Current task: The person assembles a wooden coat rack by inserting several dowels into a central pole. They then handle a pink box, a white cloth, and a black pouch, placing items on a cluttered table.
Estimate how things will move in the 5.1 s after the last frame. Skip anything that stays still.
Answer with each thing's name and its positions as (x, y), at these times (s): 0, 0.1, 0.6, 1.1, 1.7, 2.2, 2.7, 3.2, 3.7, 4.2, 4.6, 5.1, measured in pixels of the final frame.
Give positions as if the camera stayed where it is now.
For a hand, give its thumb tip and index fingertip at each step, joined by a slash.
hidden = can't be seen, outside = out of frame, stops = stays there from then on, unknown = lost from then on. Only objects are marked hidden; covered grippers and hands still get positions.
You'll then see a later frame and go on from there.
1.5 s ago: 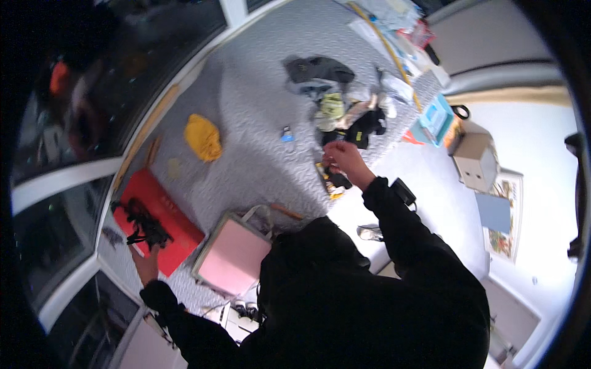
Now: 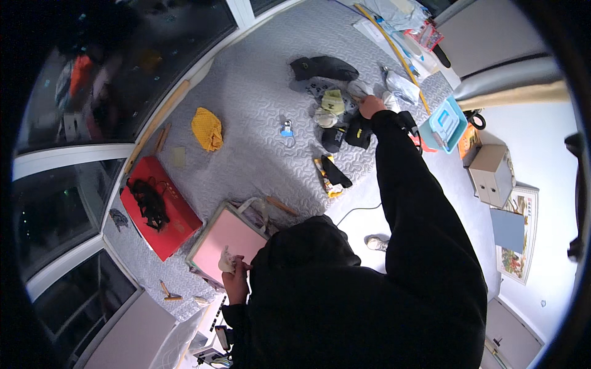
cream floral sock: (227, 261) (227, 262) (231, 251) (244, 247) (248, 279) (232, 244) (268, 196) (257, 219) (188, 227) (210, 259) (211, 268) (183, 269)
cream floral sock: (200, 301) (200, 301) (200, 301) (200, 301) (200, 301) (200, 301) (201, 294) (182, 317) outside outside outside outside
beige stocking: hidden (360, 95) (358, 94) (333, 90) (230, 168) stops
left hand: (238, 258)/(244, 259) (237, 260)/(243, 260) (240, 254)/(244, 254) (253, 251)/(255, 249) (214, 295)/(220, 272) (202, 290)/(201, 279) (210, 280)/(206, 287) (185, 311)/(181, 304) (168, 350)/(161, 345) (173, 344)/(163, 344) (177, 346)/(165, 343) (157, 359)/(149, 354)
right hand: (361, 103)/(361, 100) (360, 100)/(359, 92) (354, 89)/(354, 89) (343, 89)/(326, 76) (248, 226)/(232, 208) (221, 277)/(224, 275) (227, 291)/(228, 286) (209, 299)/(206, 290) (158, 308)/(151, 303) (174, 340)/(162, 331) (181, 352)/(168, 341) (173, 359)/(156, 346)

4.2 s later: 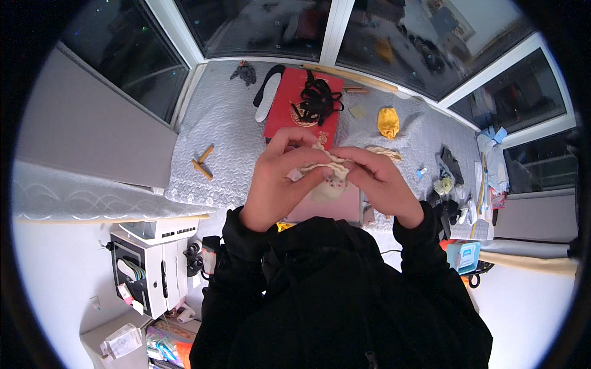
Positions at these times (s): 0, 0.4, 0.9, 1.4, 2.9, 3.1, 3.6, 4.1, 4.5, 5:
cream floral sock: (332, 177) (321, 181) (327, 152) (327, 147) (338, 185) (343, 198) (322, 203) (317, 200) (339, 203) (332, 205)
cream floral sock: (323, 175) (308, 176) (324, 140) (344, 139) (346, 189) (347, 200) (326, 204) (322, 199) (347, 207) (336, 207)
left hand: (324, 175)/(325, 159) (319, 182)/(321, 163) (314, 154)/(309, 139) (313, 119)/(309, 108) (287, 231)/(293, 221) (295, 211)/(296, 204) (283, 189)/(296, 172) (288, 169)/(286, 156) (314, 239)/(333, 236) (303, 220)/(317, 216)
right hand: (345, 172)/(333, 154) (326, 190)/(320, 167) (312, 183)/(304, 150) (332, 188)/(319, 144) (358, 174)/(342, 152) (365, 200)/(339, 185) (329, 246)/(318, 241) (338, 241)/(323, 235) (347, 199)/(335, 186) (345, 223)/(325, 204)

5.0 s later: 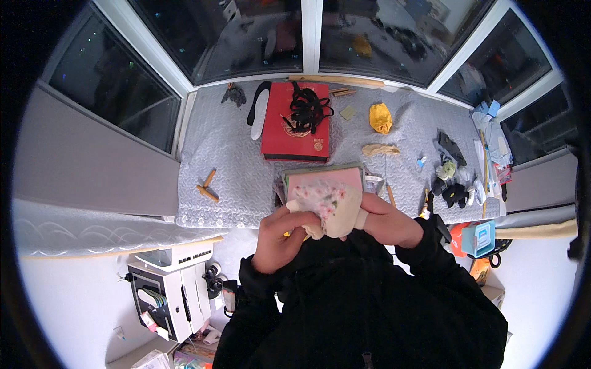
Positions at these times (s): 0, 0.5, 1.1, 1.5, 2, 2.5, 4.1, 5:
cream floral sock: (329, 207) (325, 207) (326, 206) (313, 208) (317, 205) (317, 195) (327, 211) (343, 196)
cream floral sock: (326, 208) (322, 210) (322, 207) (310, 207) (315, 206) (311, 194) (325, 209) (342, 197)
left hand: (304, 226)/(316, 220) (294, 254)/(297, 243) (300, 206)/(285, 178) (301, 205)/(304, 183) (312, 222)/(321, 200) (310, 209)/(292, 171) (306, 201)/(311, 198) (331, 214)/(333, 203)
right hand: (343, 222)/(321, 207) (355, 245)/(326, 199) (345, 212)/(325, 204) (326, 231)/(308, 218) (336, 219)/(313, 211) (336, 224)/(330, 170) (339, 211)/(331, 194) (351, 192)/(338, 178)

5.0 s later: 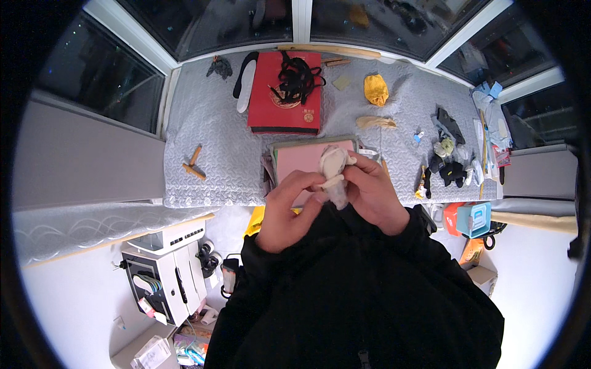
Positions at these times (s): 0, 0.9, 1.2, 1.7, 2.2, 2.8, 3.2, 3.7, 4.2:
cream floral sock: (334, 173) (336, 161) (337, 158) (315, 167) (315, 170) (298, 172) (307, 180) (318, 185) (410, 186)
cream floral sock: (333, 175) (336, 163) (336, 159) (312, 166) (312, 170) (295, 173) (305, 180) (316, 185) (410, 186)
left hand: (321, 194)/(323, 182) (329, 200)/(328, 192) (324, 197)/(325, 183) (315, 182)/(300, 160) (303, 175)/(293, 164) (305, 184)/(289, 158) (309, 191)/(303, 166) (319, 193)/(309, 167) (302, 195)/(300, 179)
right hand: (343, 169)/(329, 153) (350, 160)/(335, 144) (353, 155)/(334, 141) (331, 182)/(323, 156) (348, 182)/(340, 148) (328, 192)/(332, 180) (329, 187)/(328, 170) (329, 191)/(327, 184) (415, 186)/(413, 189)

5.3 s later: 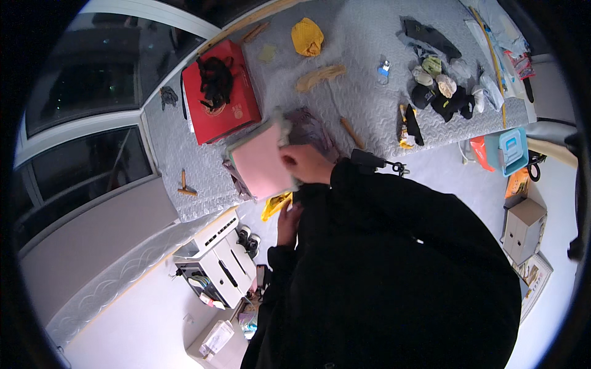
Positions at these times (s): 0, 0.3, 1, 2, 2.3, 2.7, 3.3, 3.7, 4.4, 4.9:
bundle of black laces: (215, 82) (215, 82) (215, 82) (218, 69) (260, 87) (289, 147) stops
pink document pouch: (262, 161) (251, 168) (280, 159) (323, 121) (268, 69) (141, 49) (220, 96) (229, 92) stops
mauve fabric bag: (309, 134) (309, 134) (235, 174) (355, 192) (265, 110) (200, 85) (194, 68) (206, 60) (216, 52) (217, 51)
red gift box: (220, 92) (220, 92) (220, 92) (220, 92) (220, 92) (220, 92) (220, 92) (207, 84) (189, 72) (192, 79)
left hand: (288, 208)/(294, 199) (272, 198)/(271, 190) (311, 190)/(309, 183) (241, 81)/(217, 70) (276, 114)/(275, 103) (286, 162)/(283, 140) (214, 110)/(207, 105) (217, 109)/(203, 104) (202, 107)/(201, 106) (216, 108)/(206, 110)
right hand: (286, 165)/(284, 160) (279, 198)/(275, 195) (315, 153)/(314, 153) (382, 165)/(385, 148) (332, 118)/(335, 109) (200, 57)/(198, 53) (240, 134)/(245, 136) (269, 73)/(281, 64) (266, 97)/(266, 93) (256, 90)/(267, 85)

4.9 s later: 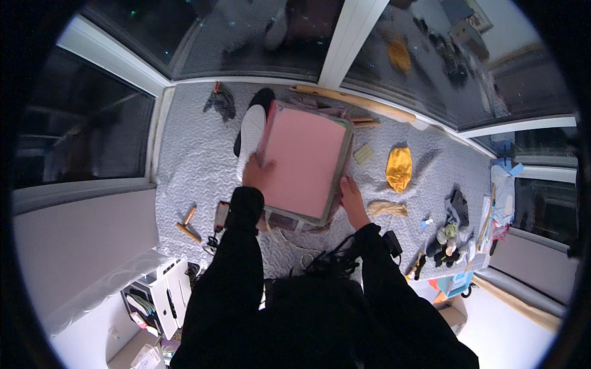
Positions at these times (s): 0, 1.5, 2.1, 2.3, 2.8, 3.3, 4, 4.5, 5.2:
pink document pouch: (303, 162) (166, 125) stops
mauve fabric bag: (319, 107) (203, 132) (192, 131) stops
red gift box: (272, 113) (216, 122) (203, 129) stops
white insole: (251, 135) (251, 135) (253, 137) (230, 122) (245, 112) (345, 245) hidden hidden hidden
black insole: (258, 103) (258, 103) (258, 103) (258, 103) (279, 153) (300, 202) (338, 228) (167, 301) (143, 305)
left hand: (274, 162)/(256, 152) (220, 243)/(221, 237) (260, 159)/(251, 153) (235, 153)/(226, 142) (241, 140)/(238, 125) (304, 282)/(294, 252) (300, 321)/(301, 303) (184, 330)/(187, 326) (151, 301)/(148, 299)
right hand: (335, 184)/(339, 180) (193, 154)/(208, 143) (300, 218)/(302, 218) (298, 232)/(298, 231) (307, 246)/(310, 240) (297, 256)/(296, 233) (311, 337)/(298, 302) (267, 293)/(265, 277) (341, 308)/(343, 301)

